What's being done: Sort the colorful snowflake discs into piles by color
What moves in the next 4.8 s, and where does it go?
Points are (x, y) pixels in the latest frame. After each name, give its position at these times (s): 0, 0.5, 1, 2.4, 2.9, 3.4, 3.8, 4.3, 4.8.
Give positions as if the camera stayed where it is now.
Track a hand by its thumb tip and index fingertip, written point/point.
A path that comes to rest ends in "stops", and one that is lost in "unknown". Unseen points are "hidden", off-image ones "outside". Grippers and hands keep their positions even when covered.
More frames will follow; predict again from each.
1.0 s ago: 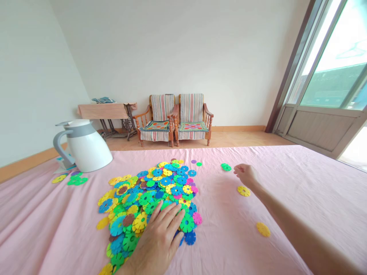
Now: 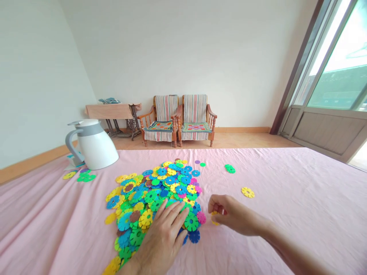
orange-yellow snowflake disc: (215, 218) (202, 224) stops
blue snowflake disc: hidden hidden hidden (253, 183) (256, 184) (261, 185) (264, 186) stops
blue snowflake disc: hidden hidden hidden hidden hidden hidden hidden (229, 199) (261, 183)
left hand: (182, 228)/(192, 211) (178, 230)/(187, 211) (179, 229)/(188, 211) (171, 210)/(175, 199) (166, 197)/(171, 191) (171, 185)/(175, 184) (177, 176)/(178, 180) (229, 196)/(229, 196) (200, 218)/(206, 221)
right hand: (217, 217)/(212, 216) (182, 194)/(178, 188) (193, 186)/(190, 193) (252, 184)/(249, 179) (250, 184)/(245, 181) (262, 189)/(251, 181) (248, 199)/(245, 198) (239, 202)/(237, 207) (270, 185)/(268, 190)

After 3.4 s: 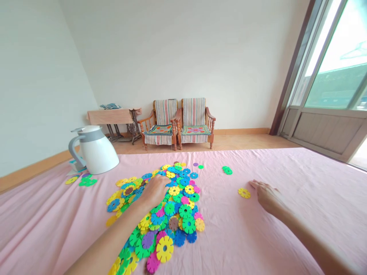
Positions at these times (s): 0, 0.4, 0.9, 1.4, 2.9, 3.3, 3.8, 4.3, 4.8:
blue snowflake disc: hidden hidden (226, 200) (257, 184) stops
yellow snowflake disc: (189, 189) (189, 189) (189, 189) (189, 189) (189, 189) (209, 189) (231, 189) (234, 192) (238, 197)
left hand: (170, 188)/(174, 187) (176, 178)/(177, 182) (225, 197)/(225, 198) (196, 219)/(203, 221) (157, 198)/(160, 193) stops
right hand: (259, 190)/(249, 183) (245, 200)/(242, 199) (235, 203)/(234, 207) (266, 186)/(265, 191) (196, 192)/(194, 193) (188, 201)/(188, 202) (233, 184)/(229, 185) (228, 189)/(224, 190) (191, 223)/(184, 214)

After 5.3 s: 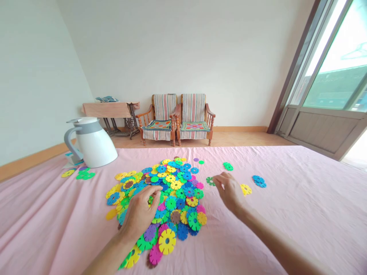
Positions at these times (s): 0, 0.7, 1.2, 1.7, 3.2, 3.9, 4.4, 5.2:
green snowflake disc: (210, 181) (226, 169) stops
right hand: (215, 179)/(213, 187) (215, 185)/(210, 186) (201, 199)/(194, 192) (193, 197)/(188, 189) (217, 182)/(213, 182) (191, 178)/(188, 180) (259, 173)/(256, 172) (202, 225)/(196, 218)

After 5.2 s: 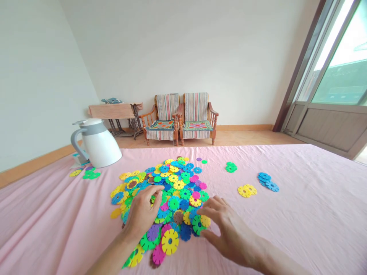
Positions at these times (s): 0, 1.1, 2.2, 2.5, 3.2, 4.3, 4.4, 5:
blue snowflake disc: hidden (195, 219) (237, 181) (246, 173) (266, 177) stops
yellow snowflake disc: (195, 202) (195, 202) (195, 202) (195, 202) (195, 202) (213, 188) (231, 184) (258, 194)
right hand: (205, 226)/(199, 219) (234, 165)/(235, 166) (202, 218)/(198, 222) (250, 174)/(247, 176) (210, 200)/(203, 197) (214, 185)/(211, 192) (230, 179)/(227, 185) (215, 197)/(211, 200)

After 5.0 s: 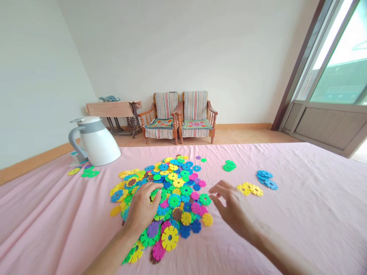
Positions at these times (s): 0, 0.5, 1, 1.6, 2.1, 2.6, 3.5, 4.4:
yellow snowflake disc: (170, 238) (171, 238) (220, 195) (239, 194) (255, 194) (255, 194) (255, 194) hidden
yellow snowflake disc: hidden hidden (178, 182) (178, 182) (177, 183) (196, 181) (249, 189) hidden
left hand: (160, 190)/(164, 187) (160, 191)/(164, 188) (160, 190)/(163, 188) (160, 190)/(164, 188) (160, 191)/(163, 189) (160, 190)/(164, 189) (168, 185)/(172, 180) (174, 176)/(173, 183)
right hand: (214, 194)/(210, 197) (174, 249)/(171, 235) (223, 192)/(222, 195) (237, 183)/(235, 188) (178, 188)/(177, 183) (202, 178)/(200, 185) unknown

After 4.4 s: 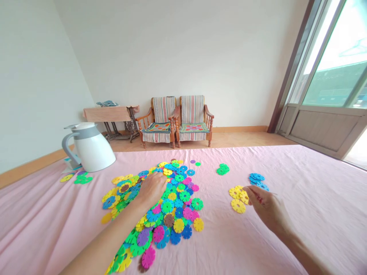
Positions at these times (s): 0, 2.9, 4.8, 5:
right hand: (246, 190)/(248, 200) (230, 203)/(231, 211) (212, 208)/(209, 212) (189, 204)/(185, 204)

